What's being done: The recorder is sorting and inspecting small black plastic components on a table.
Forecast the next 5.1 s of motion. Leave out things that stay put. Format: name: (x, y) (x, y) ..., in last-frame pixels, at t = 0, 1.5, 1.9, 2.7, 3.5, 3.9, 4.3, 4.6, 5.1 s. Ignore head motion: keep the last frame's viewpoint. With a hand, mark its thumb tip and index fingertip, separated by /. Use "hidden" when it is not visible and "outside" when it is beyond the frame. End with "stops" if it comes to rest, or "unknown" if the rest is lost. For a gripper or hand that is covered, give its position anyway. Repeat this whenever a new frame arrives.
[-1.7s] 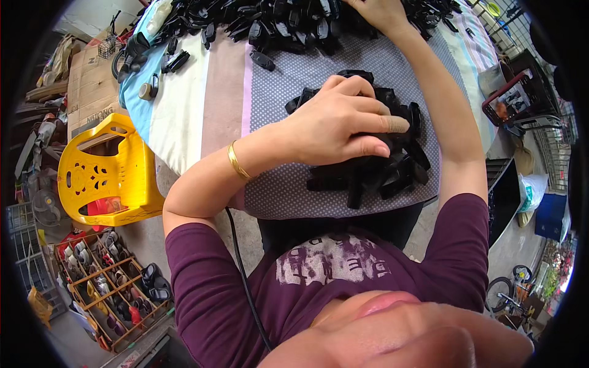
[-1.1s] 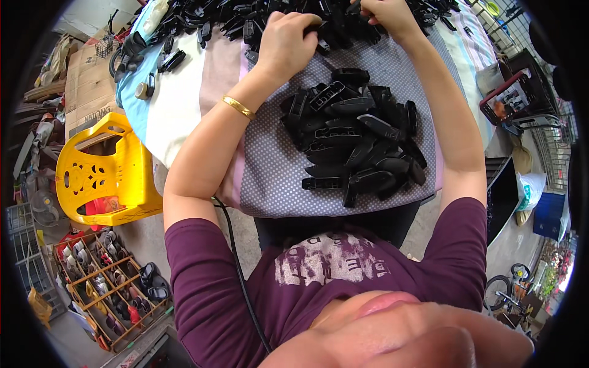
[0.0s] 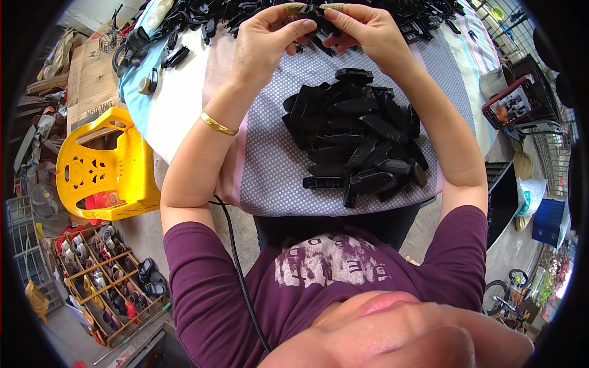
black plastic clip: hidden hidden (329, 37) (305, 47) (316, 27) (323, 25) (320, 25) (330, 28) hidden
left hand: (298, 28)/(296, 14) (323, 52)/(334, 38) (317, 50)/(324, 31) (301, 57)/(303, 37) (312, 40)/(309, 24) (301, 29)/(306, 16) (301, 28)/(312, 15) (320, 43)/(321, 27) (357, 57)/(363, 40)
right hand: (324, 17)/(312, 19) (346, 18)/(350, 10) (335, 43)/(333, 36) (343, 21)/outside (324, 29)/(325, 27) (313, 34)/(318, 23) (316, 47)/(325, 48) (349, 33)/(339, 30) (369, 10)/outside

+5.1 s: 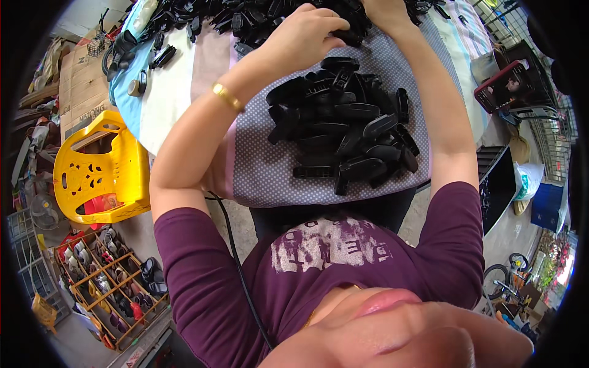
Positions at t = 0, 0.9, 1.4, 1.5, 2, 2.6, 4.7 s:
black plastic clip: hidden (303, 27) (304, 10) (303, 4) (301, 3) (306, 7) hidden
left hand: (343, 45)/(349, 28) (290, 42)/(294, 27) (293, 22)/(293, 11) (292, 13)/(293, 1) (284, 11)/outside (289, 6)/outside (297, 10)/(295, 0)
right hand: outside outside (325, 20)/outside (317, 23)/outside (312, 19)/(307, 1) (303, 14)/outside (312, 18)/outside

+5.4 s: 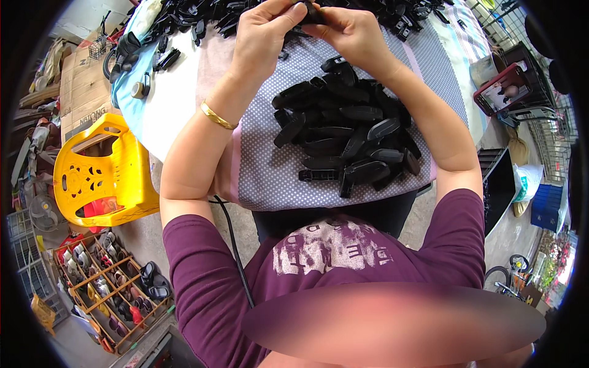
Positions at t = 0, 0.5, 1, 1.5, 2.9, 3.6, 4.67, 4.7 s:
black plastic clip: hidden hidden hidden (312, 2) (321, 13) hidden hidden hidden
left hand: (303, 8)/outside (334, 47)/(334, 26) (334, 30)/(330, 21) (304, 9)/(309, 6) (301, 6)/outside (368, 80)/(366, 60) (303, 12)/outside (304, 12)/outside
right hand: (310, 30)/(305, 23) (392, 18)/(383, 5) outside (321, 18)/(314, 4) (308, 28)/(308, 22) outside outside outside

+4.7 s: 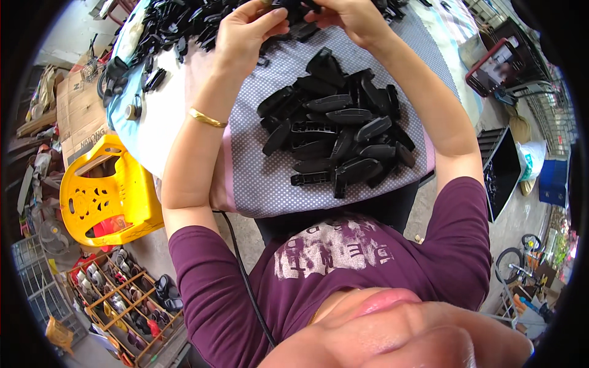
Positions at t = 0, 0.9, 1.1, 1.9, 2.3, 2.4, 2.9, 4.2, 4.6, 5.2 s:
black plastic clip: hidden hidden hidden (300, 24) (296, 3) (298, 4) (302, 2) hidden hidden hidden
black plastic clip: hidden hidden hidden hidden hidden hidden hidden (345, 0) (314, 12) (287, 23)
left hand: (275, 16)/(276, 3) (268, 11)/(276, 1) (280, 16)/(291, 6) (307, 30)/(300, 17) (276, 6)/outside (278, 6)/outside (280, 3)/outside (336, 25)/(343, 22) (312, 23)/(315, 11) (271, 22)/(280, 10)
right hand: outside (279, 34)/(286, 37) (298, 30)/(297, 25) (309, 2)/outside outside outside (298, 0)/outside (355, 5)/outside (346, 6)/outside (334, 25)/(335, 15)

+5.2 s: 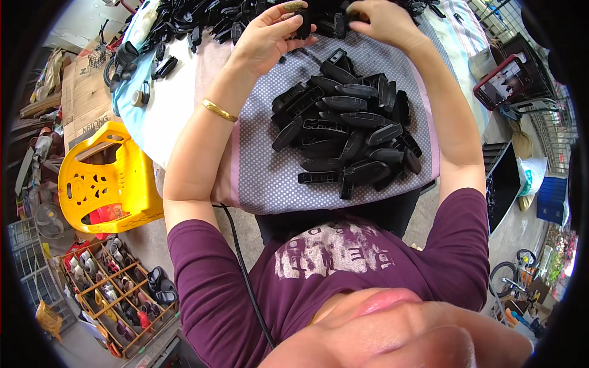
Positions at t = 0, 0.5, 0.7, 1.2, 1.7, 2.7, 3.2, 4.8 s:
black plastic clip: (303, 23) (303, 17) (309, 11) (309, 13) (299, 13) (318, 36) hidden hidden
black plastic clip: hidden hidden hidden hidden hidden hidden (292, 11) (304, 42)
left hand: (287, 20)/(297, 9) (291, 23)/(295, 8) (292, 22)/(295, 8) (287, 18)/(290, 5) (274, 14)/outside (286, 43)/(274, 30) (279, 19)/(286, 2) (254, 37)/(256, 11)
right hand: (348, 29)/(349, 19) (330, 9)/(316, 1) (320, 1)/outside (313, 7)/(303, 13) (298, 33)/(306, 36) (319, 48)/(297, 27) (307, 22)/(302, 6) (315, 51)/(296, 37)

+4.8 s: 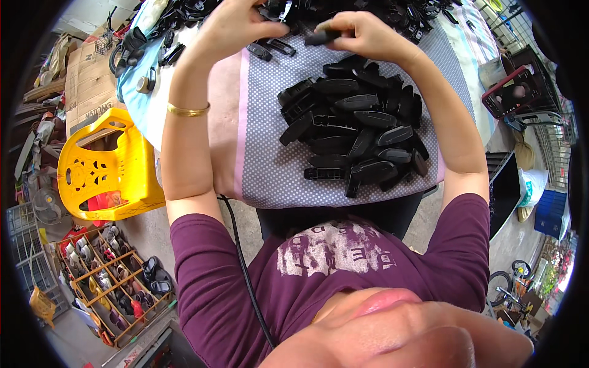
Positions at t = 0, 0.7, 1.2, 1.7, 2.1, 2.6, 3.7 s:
black plastic clip: hidden (321, 44) (318, 16) (313, 12) (313, 6) (318, 12) hidden
black plastic clip: hidden hidden (308, 40) (308, 40) (308, 40) (308, 40) (322, 44)
left hand: (271, 28)/(275, 3) (316, 50)/(315, 32) (315, 30)/(313, 15) (311, 23)/(313, 7) (312, 13)/outside (301, 7)/outside (314, 52)/(316, 38)
right hand: (332, 47)/(313, 32) (342, 39)/(330, 32) (329, 26)/(325, 35) (331, 25)/(314, 24) (329, 21)/(316, 12) (312, 28)/(310, 21) outside

